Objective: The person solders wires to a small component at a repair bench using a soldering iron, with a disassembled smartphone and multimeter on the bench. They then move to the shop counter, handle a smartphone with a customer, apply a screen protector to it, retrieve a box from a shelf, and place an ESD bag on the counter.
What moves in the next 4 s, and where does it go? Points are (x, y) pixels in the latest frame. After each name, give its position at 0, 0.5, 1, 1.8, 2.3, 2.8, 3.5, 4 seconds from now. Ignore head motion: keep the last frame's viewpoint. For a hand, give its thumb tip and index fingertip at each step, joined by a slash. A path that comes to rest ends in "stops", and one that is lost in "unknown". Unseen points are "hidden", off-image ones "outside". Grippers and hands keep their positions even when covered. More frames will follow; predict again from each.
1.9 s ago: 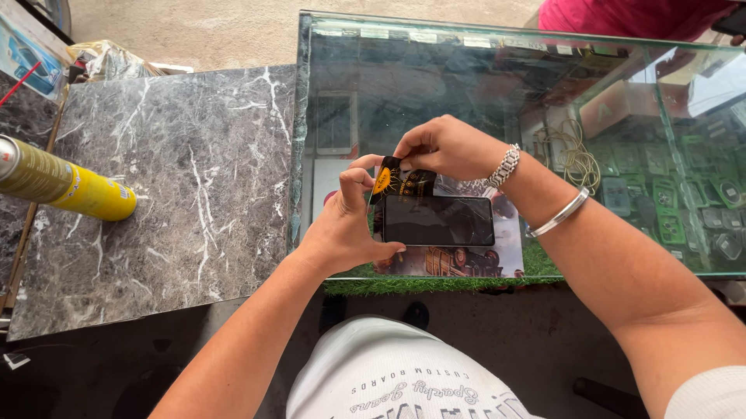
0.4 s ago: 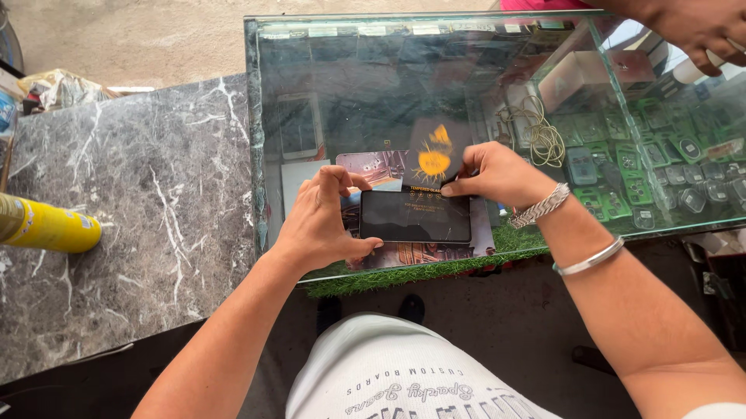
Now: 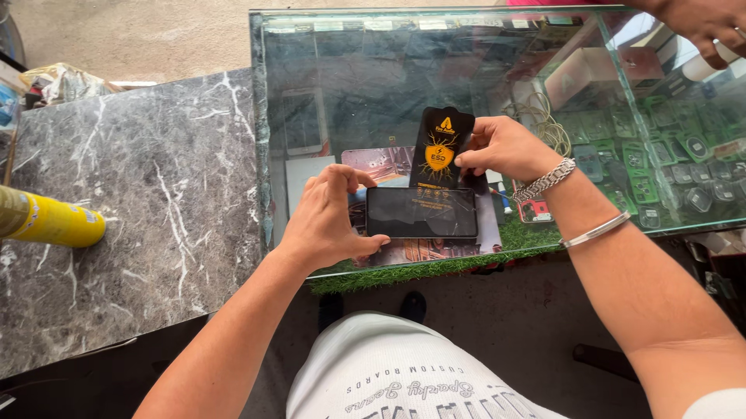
black screen protector with yellow print: (438, 165) (455, 177) (451, 182) (405, 171) (487, 155) (543, 167) (529, 178) (529, 178)
black smartphone: (421, 213) (421, 213) (420, 211) (419, 208) (420, 207) (420, 207) (418, 196) (418, 196)
left hand: (380, 241)/(356, 180) (382, 241)/(361, 183) (381, 242)/(361, 182) (383, 242)/(359, 183) (384, 239)/(363, 183) (384, 240)/(364, 185) (385, 212)/(364, 183) outside
right hand: (457, 161)/(450, 152) (476, 185)/(467, 173) (476, 163)/(463, 158) (430, 158)/(424, 153) (520, 164)/(533, 134) (548, 191)/(591, 170) (570, 269)/(569, 269) outside

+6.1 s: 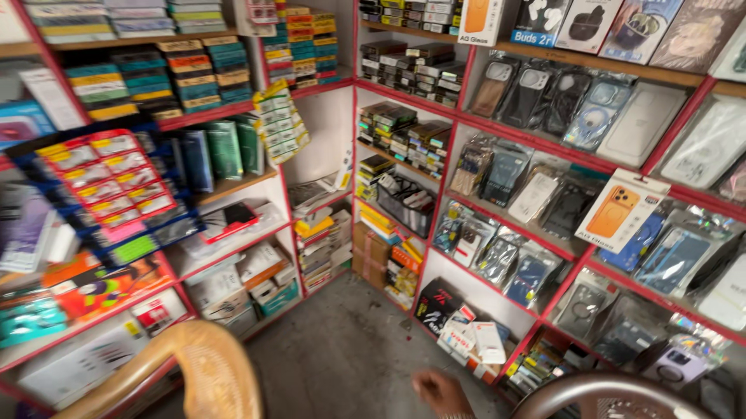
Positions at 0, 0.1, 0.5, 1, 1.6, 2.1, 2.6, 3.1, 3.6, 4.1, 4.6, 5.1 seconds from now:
white paper sleeve: hidden hidden hidden hidden hidden hidden hidden hidden hidden (400, 7) (463, 186) (532, 400)
white cardboard box with orange logo: hidden hidden outside outside outside (467, 9) (473, 6) (473, 8) (469, 8) (480, 11) hidden hidden
right hand: (408, 373)/(408, 367) (413, 338)/(413, 332) (422, 218)/(421, 217) (425, 43)/(420, 35) outside outside (438, 0)/(431, 1) (430, 8)/outside (421, 6)/(421, 3) (408, 17)/(410, 10) (494, 169)/(501, 170) (526, 405)/outside

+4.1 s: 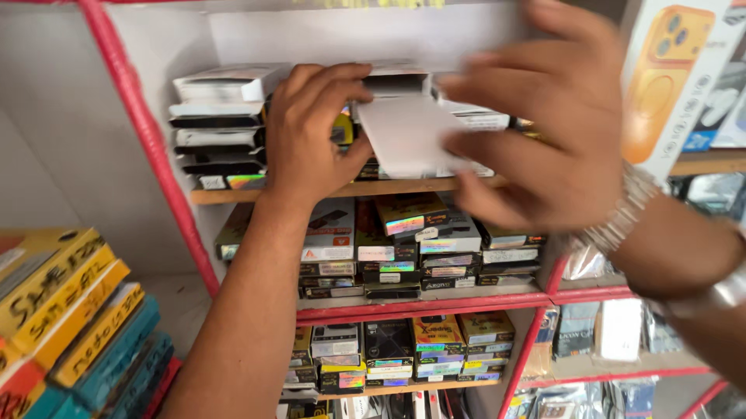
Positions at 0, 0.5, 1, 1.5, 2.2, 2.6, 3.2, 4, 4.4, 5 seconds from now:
white paper sleeve: (414, 135) outside outside hidden hidden hidden hidden hidden hidden hidden
left hand: (368, 129)/(361, 102) (613, 324)/(597, 297) outside unknown
right hand: (463, 160)/(468, 140) outside unknown

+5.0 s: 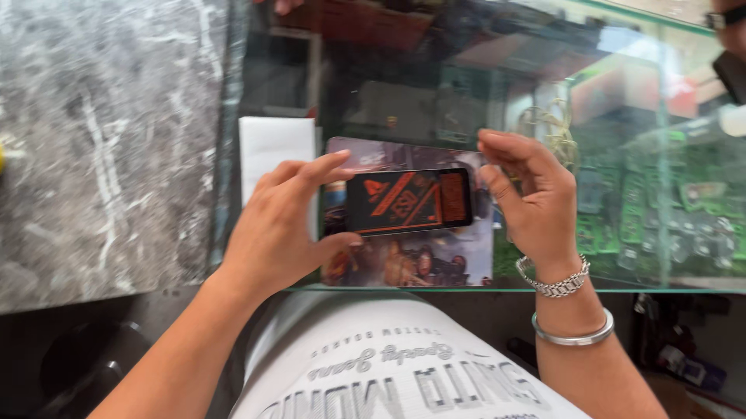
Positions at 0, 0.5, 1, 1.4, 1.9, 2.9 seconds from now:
left hand: (353, 243)/(343, 151) (356, 247)/(347, 158) (357, 247)/(348, 157) (354, 243)/(344, 155) (349, 236)/(339, 143) (345, 223)/(322, 152)
right hand: (479, 167)/(487, 133) (465, 221)/(490, 167) (467, 230)/(492, 159) (463, 225)/(490, 154) (461, 219)/(481, 148) (581, 195)/(608, 171)

